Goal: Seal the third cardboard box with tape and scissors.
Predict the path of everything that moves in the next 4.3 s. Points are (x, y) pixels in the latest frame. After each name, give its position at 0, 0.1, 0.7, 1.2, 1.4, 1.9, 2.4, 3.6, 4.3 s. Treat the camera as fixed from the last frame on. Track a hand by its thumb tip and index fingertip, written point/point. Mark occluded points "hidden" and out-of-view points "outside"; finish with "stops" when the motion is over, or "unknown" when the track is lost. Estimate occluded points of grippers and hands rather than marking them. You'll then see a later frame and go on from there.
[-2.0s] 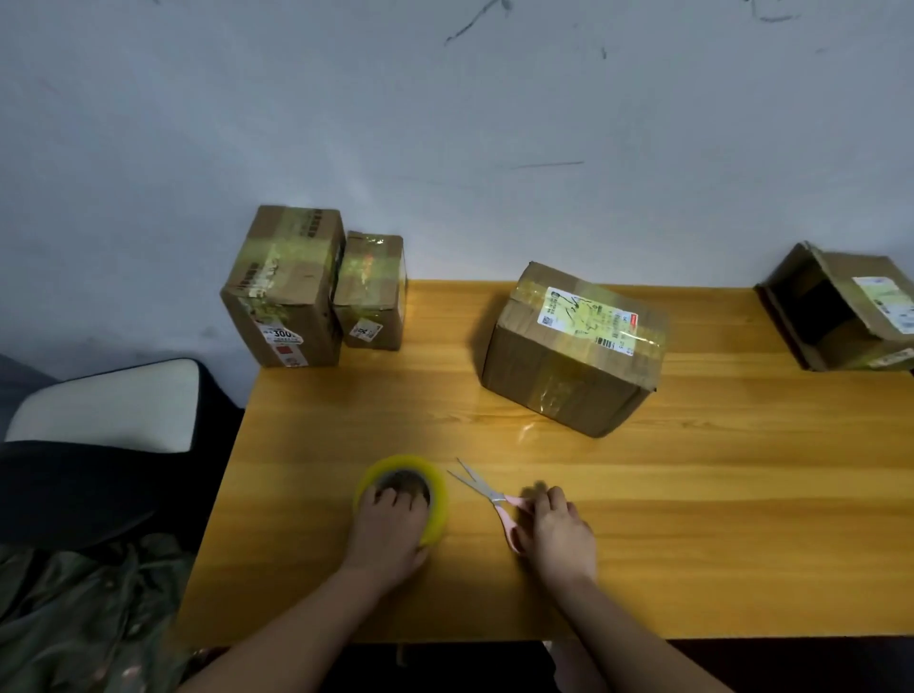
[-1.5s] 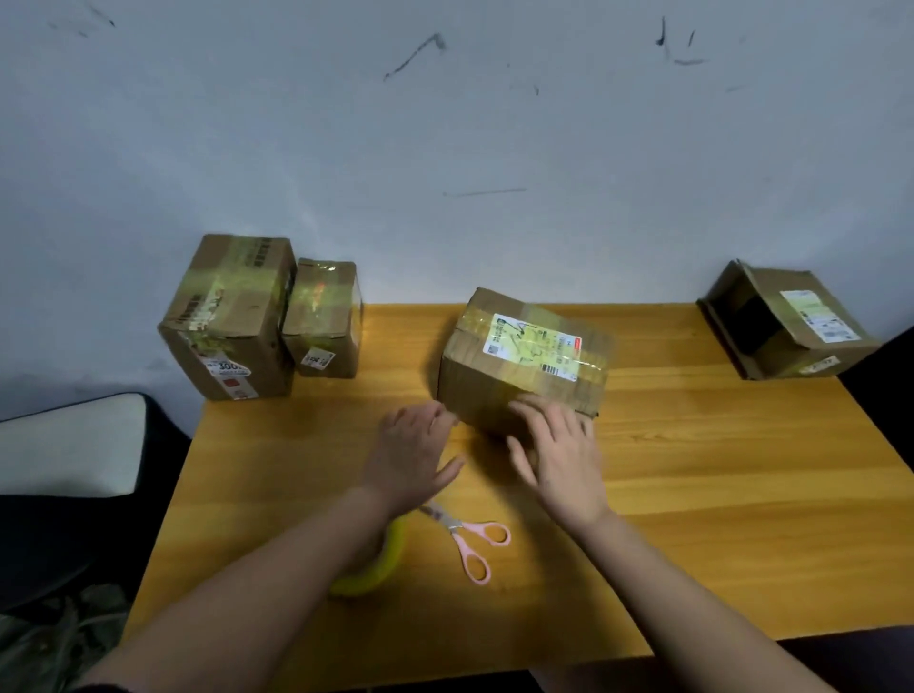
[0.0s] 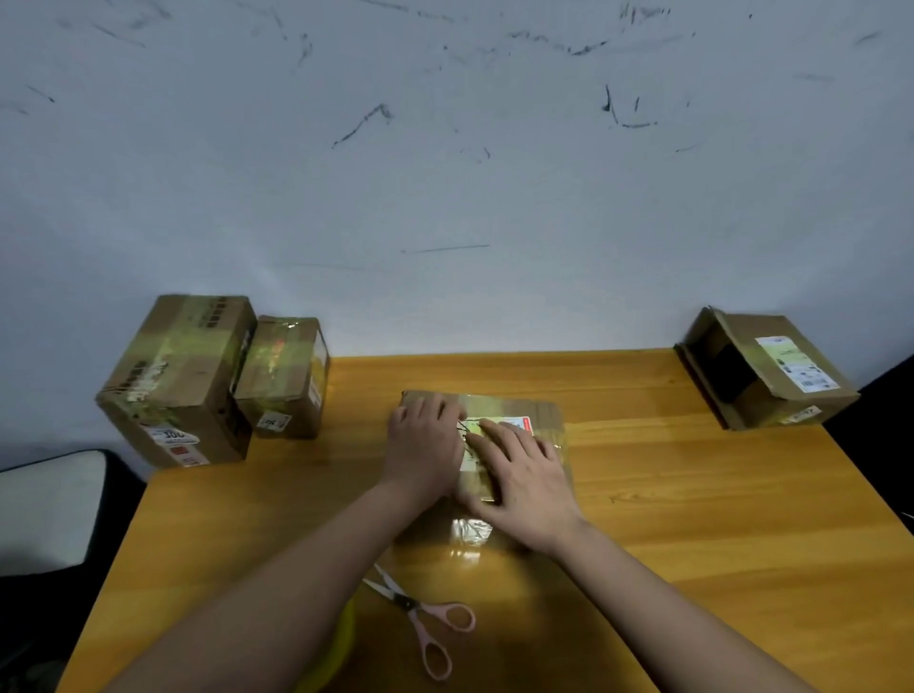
taped cardboard box with scribbled label: (478, 464) (481, 465) (479, 468) (480, 467) (480, 466) (481, 467) (472, 463) (479, 460) (452, 444)
left hand: (454, 431)/(456, 427) (448, 424)/(451, 414) (462, 414)/(450, 390) (455, 417)/(427, 382) (441, 415)/(406, 391) (449, 417)/(426, 380) (472, 541)/(466, 444) (459, 500)/(423, 403) (442, 460)/(406, 452)
right hand: (458, 486)/(471, 433) (466, 445)/(469, 410) (478, 407)/(486, 392) (518, 410)/(539, 401) (524, 416)/(533, 416) (535, 410)/(544, 385) (484, 419)/(483, 396) (499, 457)/(554, 404) (508, 431)/(531, 415)

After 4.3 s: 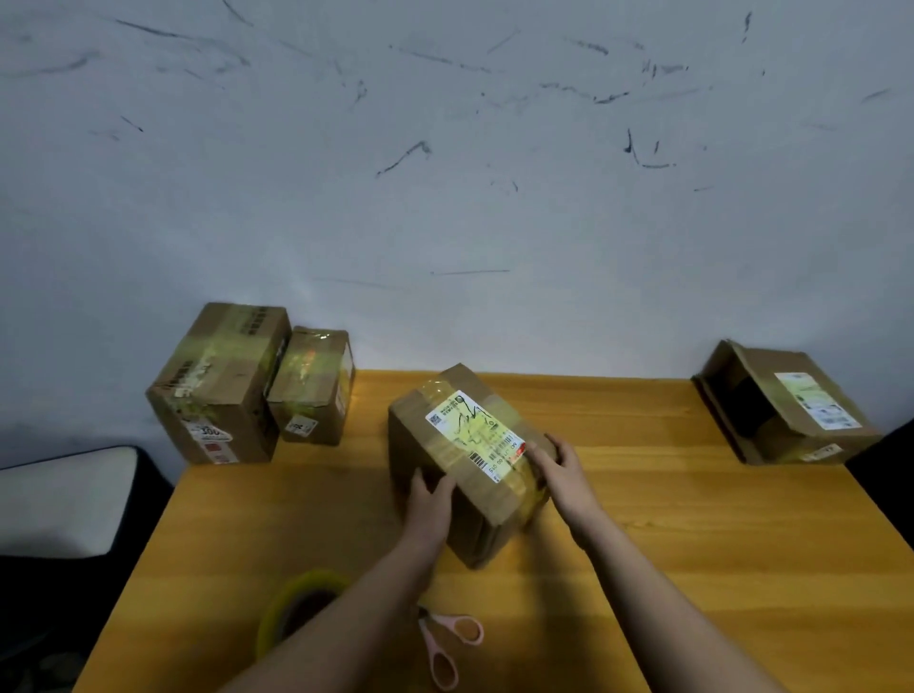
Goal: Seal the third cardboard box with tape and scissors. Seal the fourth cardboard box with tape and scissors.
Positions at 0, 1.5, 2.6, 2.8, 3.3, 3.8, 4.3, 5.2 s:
taped cardboard box with scribbled label: (468, 457) (392, 383) (379, 379) stops
open cardboard box: (784, 406) (784, 406) (784, 406) (784, 406) (784, 406) (784, 406) (770, 405) (738, 409)
left hand: (459, 469)/(425, 461) (340, 401)/(319, 385) (367, 434)/(366, 445) (430, 418)/(427, 431) (667, 407)/(653, 408) (766, 416)/(731, 411) (803, 428)/(744, 427) (810, 412)/(767, 426)
right hand: (524, 445)/(547, 432) (407, 401)/(418, 408) (472, 436)/(481, 454) (526, 426)/(538, 445) (748, 419)/(742, 412) (819, 413)/(809, 408) (847, 414)/(876, 406) (832, 410)/(820, 421)

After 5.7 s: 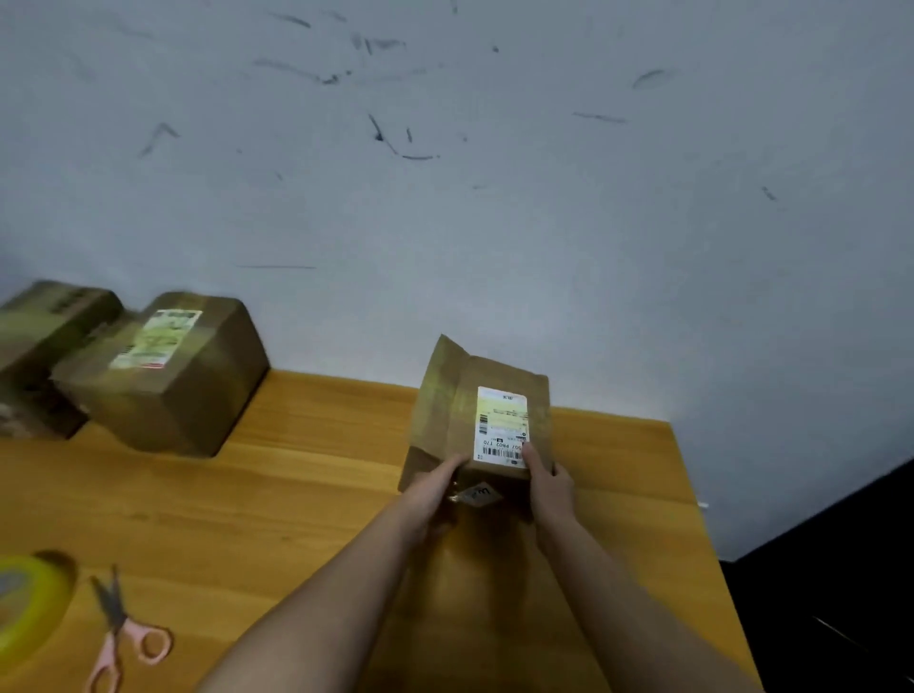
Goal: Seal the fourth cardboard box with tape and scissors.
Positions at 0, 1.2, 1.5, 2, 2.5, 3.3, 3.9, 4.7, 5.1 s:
open cardboard box: (481, 429) (258, 505) (244, 509) (245, 514) (212, 525) (237, 500) (235, 492) (230, 492) (223, 494)
left hand: (471, 455)/(468, 476) (167, 545)/(174, 543) (158, 582)/(133, 518) (135, 631)/(139, 534) (103, 537)/(124, 511) (147, 530)/(167, 513) (143, 514)/(166, 493) (123, 517)/(154, 484) (104, 520)/(132, 481)
right hand: (521, 442)/(538, 457) (255, 538)/(274, 545) (249, 558)/(276, 553) (207, 559)/(208, 557) (106, 545)/(128, 507) (169, 521)/(174, 506) (161, 521)/(162, 514) (139, 524)/(143, 532) (137, 528)/(138, 538)

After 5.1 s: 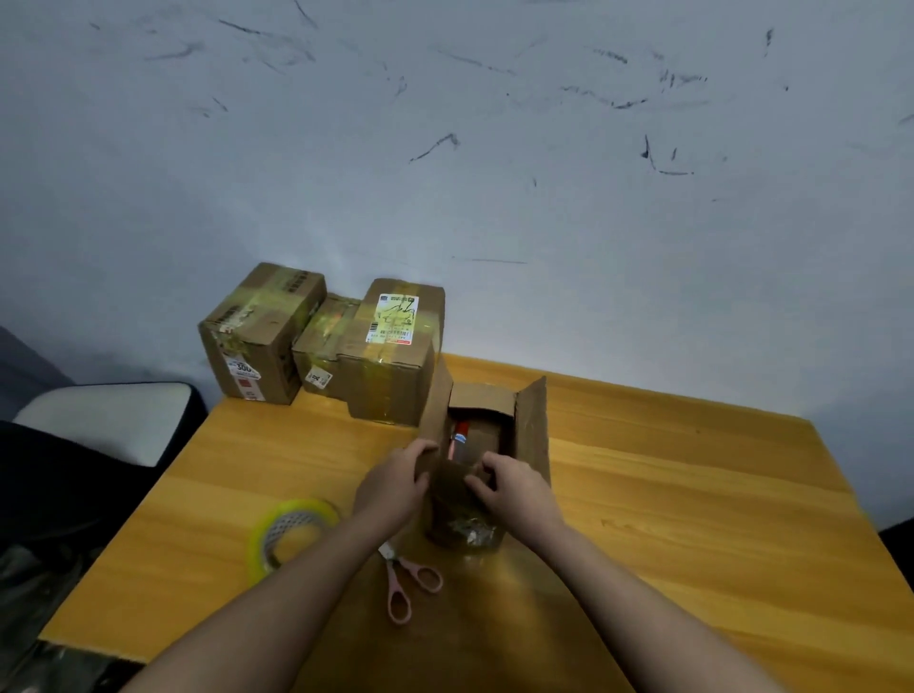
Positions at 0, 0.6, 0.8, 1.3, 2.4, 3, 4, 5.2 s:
yellow tape roll: (294, 542) (290, 545) (290, 544) (324, 492) (390, 441) (377, 429) (377, 432) (361, 441)
left hand: (429, 466)/(439, 436) (307, 576)/(303, 525) (279, 585)/(301, 541) (326, 499)/(335, 483) (390, 395)/(394, 414) (379, 389)/(383, 398) (398, 416)/(381, 400) (379, 404)/(368, 404)
right hand: (467, 473)/(476, 480) (317, 503)/(327, 505) (315, 514)/(325, 515) (324, 489)/(356, 436) (413, 418)/(419, 415) (400, 407)/(410, 405) (409, 393)/(407, 390) (386, 365)/(395, 355)

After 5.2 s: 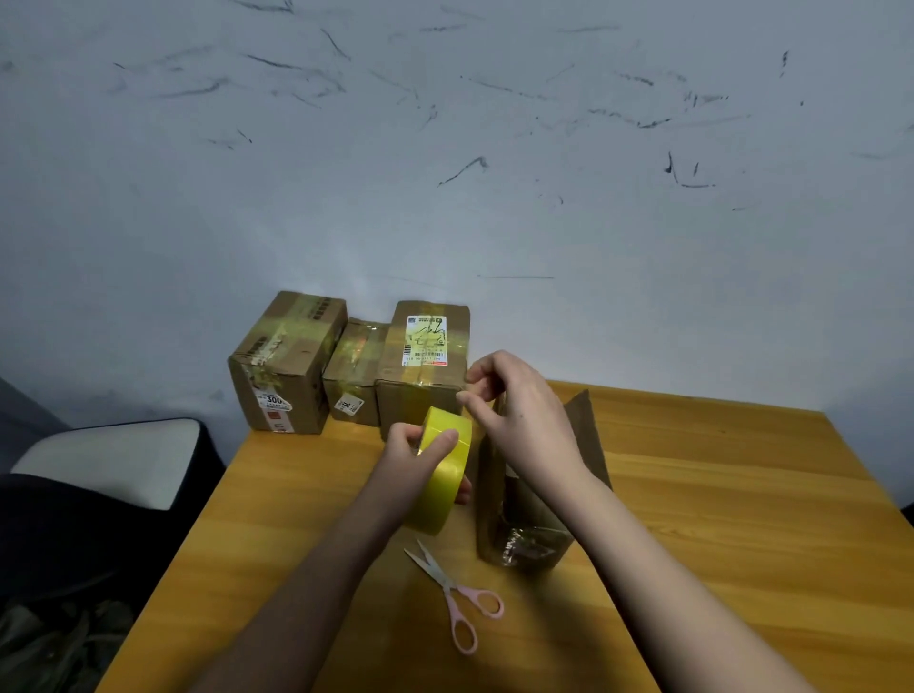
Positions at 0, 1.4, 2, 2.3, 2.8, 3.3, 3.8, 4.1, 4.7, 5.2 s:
yellow tape roll: (440, 469) (361, 526) (369, 580) (355, 579) (356, 572) (361, 581) (358, 569) (342, 570) stops
pink-handled scissors: (448, 587) (448, 587) (448, 587) (448, 587) (448, 587) (448, 588) (459, 582) (453, 562) (387, 556) (391, 559)
left hand: (454, 430)/(435, 430) (381, 477)/(376, 483) (379, 557)/(373, 567) (360, 523)/(363, 496) (373, 510)/(376, 511) (375, 514)/(378, 517) (363, 503)/(369, 507) (350, 501)/(355, 507) (348, 509)/(349, 518) (338, 500)/(346, 500)
right hand: (461, 389)/(471, 379) (392, 427)/(400, 428) (360, 502)/(366, 502) (352, 505)/(356, 497) (375, 478)/(374, 432) (474, 595)/(478, 576) (470, 610)/(483, 613) (442, 614)/(470, 598) (389, 603)/(425, 549) (406, 576)/(429, 553)

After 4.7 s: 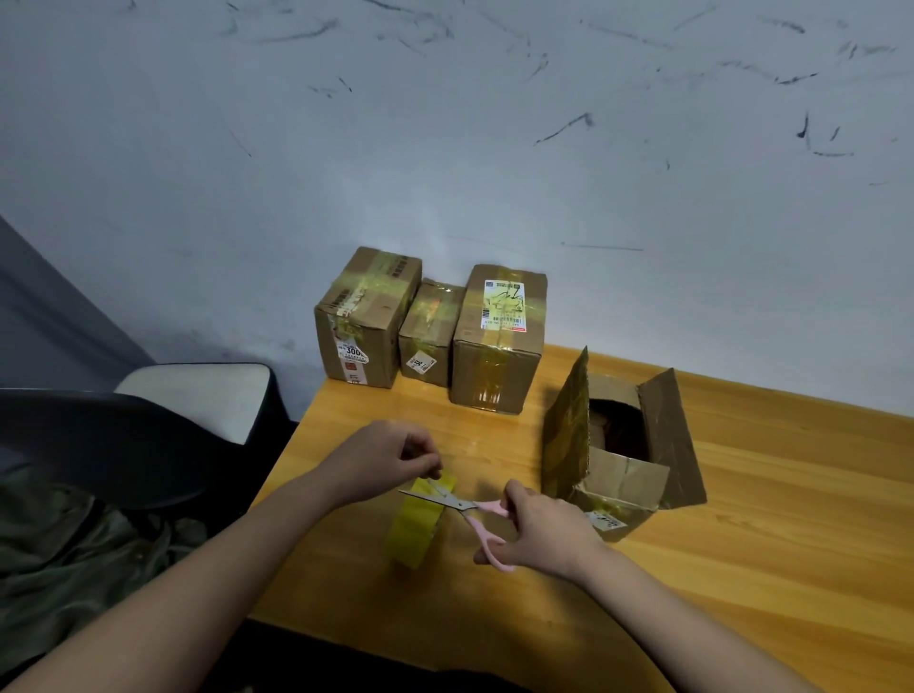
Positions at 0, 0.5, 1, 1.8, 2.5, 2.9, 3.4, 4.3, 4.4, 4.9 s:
yellow tape roll: (420, 520) (421, 518) (423, 514) (424, 520) (429, 519) (417, 520) (429, 544) stops
pink-handled scissors: (466, 507) (468, 511) (468, 505) (495, 526) (493, 536) stops
cut strip of clear tape: hidden hidden (397, 459) (403, 466) (401, 440) (421, 431) (553, 435) (642, 464) (647, 462) (658, 436)
left hand: (440, 458)/(440, 467) (430, 448)/(439, 450) (424, 510)/(386, 428) (426, 519)/(399, 441) (428, 499)/(402, 416) (413, 428)/(423, 431) (520, 402)/(550, 456) (618, 383)/(613, 399) (621, 383)/(617, 395) (631, 380)/(636, 398)
right hand: (472, 550)/(504, 506) (486, 528)/(509, 510) (481, 520)/(507, 506) (501, 533)/(514, 505) (452, 518)/(444, 521) (442, 544)/(448, 546) (592, 427)/(572, 423) (651, 443)/(659, 430) (653, 443)/(661, 424) (673, 438)/(679, 421)

